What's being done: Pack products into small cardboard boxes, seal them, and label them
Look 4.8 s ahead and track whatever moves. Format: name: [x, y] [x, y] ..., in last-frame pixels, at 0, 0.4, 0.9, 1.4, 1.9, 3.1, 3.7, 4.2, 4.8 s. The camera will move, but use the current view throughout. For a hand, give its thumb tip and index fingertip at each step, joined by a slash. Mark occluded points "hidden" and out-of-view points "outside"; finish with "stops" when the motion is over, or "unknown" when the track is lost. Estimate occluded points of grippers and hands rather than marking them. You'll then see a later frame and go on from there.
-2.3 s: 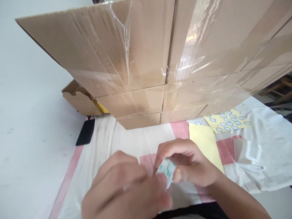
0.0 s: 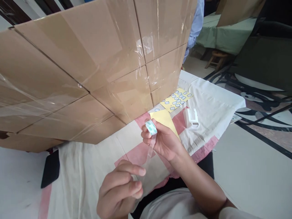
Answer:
small clear tape roll with green print: [151, 127] [149, 131] [151, 142] outside [129, 165] [174, 131] [202, 106] [195, 106] [191, 107]
left hand: [141, 178]/[138, 185] [129, 183]/[128, 195] [99, 184]/[102, 184] [79, 182]/[87, 179] [82, 160]/[87, 160] [123, 145]/[118, 150] [209, 144]/[214, 144] [212, 139]/[212, 140] [208, 139]/[206, 140]
right hand: [152, 119]/[149, 124] [147, 124]/[143, 125] [154, 142]/[149, 133] [140, 169]/[133, 159] [119, 180]/[119, 169] [179, 125]/[176, 125] [202, 102]/[197, 101] [197, 110]/[187, 107] [193, 109]/[188, 106]

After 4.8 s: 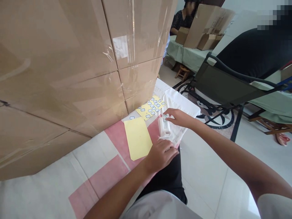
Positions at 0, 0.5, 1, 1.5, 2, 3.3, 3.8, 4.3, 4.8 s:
small clear tape roll with green print: [165, 117] [165, 118] [166, 114] [167, 122] [173, 117] [167, 124] [166, 125] [166, 124] [166, 122]
left hand: [178, 151]/[177, 151] [172, 146]/[174, 145] [163, 139]/[165, 138] [167, 155]/[172, 159] [169, 160]/[168, 164] [175, 157]/[176, 159] [175, 157]/[176, 161] [175, 158]/[176, 161] [174, 156]/[174, 158]
right hand: [166, 119]/[162, 116] [166, 117]/[162, 115] [167, 116]/[166, 112] [168, 126]/[161, 120] [176, 120]/[167, 119] [164, 120]/[163, 120] [164, 120]/[162, 120] [165, 118]/[163, 121] [165, 117]/[163, 117]

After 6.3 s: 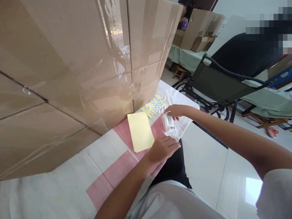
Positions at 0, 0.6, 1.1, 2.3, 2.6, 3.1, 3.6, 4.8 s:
small clear tape roll with green print: [169, 119] [170, 120] [170, 120] [171, 121] [171, 121] [174, 122] [174, 122] [187, 111]
white tape dispenser: [168, 123] [168, 124] [168, 121] [169, 123] [169, 123] [173, 125] [173, 125] [186, 114]
left hand: [179, 146]/[179, 146] [182, 149]/[180, 150] [182, 150]/[182, 151] [184, 152]/[185, 153] [184, 151]/[188, 150] [173, 133]/[175, 119] [172, 133]/[172, 116] [177, 121]/[178, 107]
right hand: [168, 116]/[165, 116] [168, 119]/[164, 113] [166, 128]/[166, 115] [176, 133]/[177, 138] [178, 136]/[178, 140] [178, 136]/[179, 142] [180, 139]/[184, 146] [181, 145]/[177, 151]

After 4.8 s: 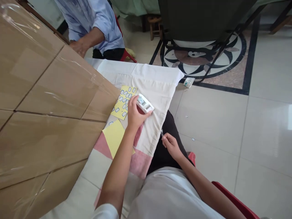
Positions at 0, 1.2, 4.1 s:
small clear tape roll with green print: [142, 102] [134, 84] [134, 84]
white tape dispenser: [145, 105] [135, 88] [135, 88]
strip of clear tape: [162, 132] [103, 179] hidden
left hand: [150, 110]/[138, 95] [62, 204]/[53, 204] outside
right hand: [163, 136]/[164, 141] [100, 181]/[111, 180] [80, 189]/[67, 178]

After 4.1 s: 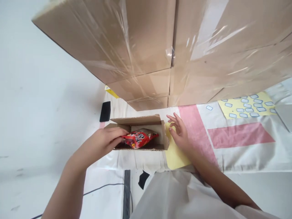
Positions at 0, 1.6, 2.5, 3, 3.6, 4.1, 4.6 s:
strip of clear tape: hidden hidden [184, 170] [214, 183] [200, 171] [198, 174] [123, 154]
small cardboard box: [139, 135] [150, 127] [156, 130] stops
red snack packet: [139, 139] [156, 126] [157, 132] stops
left hand: [121, 135]/[122, 131] [132, 133]/[117, 121] [149, 148]/[142, 137] [154, 161]/[151, 153] [165, 156]/[162, 150] [157, 150]/[161, 152] [118, 147]/[117, 150]
right hand: [171, 127]/[174, 113] [172, 117]/[179, 98] [177, 168]/[166, 131] [214, 199]/[187, 184] [223, 204]/[181, 182] [207, 198]/[180, 185] [178, 160]/[167, 138]

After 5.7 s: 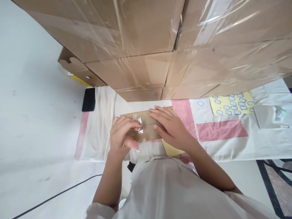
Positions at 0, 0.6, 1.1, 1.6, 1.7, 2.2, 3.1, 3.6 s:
strip of clear tape: [140, 137] [145, 136] [147, 138] [148, 130] [147, 128] [148, 127] [154, 127] [153, 125]
small cardboard box: [148, 125] [150, 125] [154, 125] [153, 124] [152, 124] [151, 124] [151, 127] [149, 126]
left hand: [136, 150]/[140, 129] [148, 135]/[141, 124] [146, 126]/[138, 123] [141, 117]/[139, 115] [140, 116]/[139, 115] [143, 114]/[146, 114] [138, 114]/[140, 116] [140, 112]/[140, 116]
right hand: [155, 125]/[147, 115] [148, 155]/[151, 135] [153, 155]/[158, 166] [157, 150]/[161, 156] [156, 150]/[160, 156] [152, 149]/[159, 155] [168, 143]/[178, 149] [168, 137]/[176, 144]

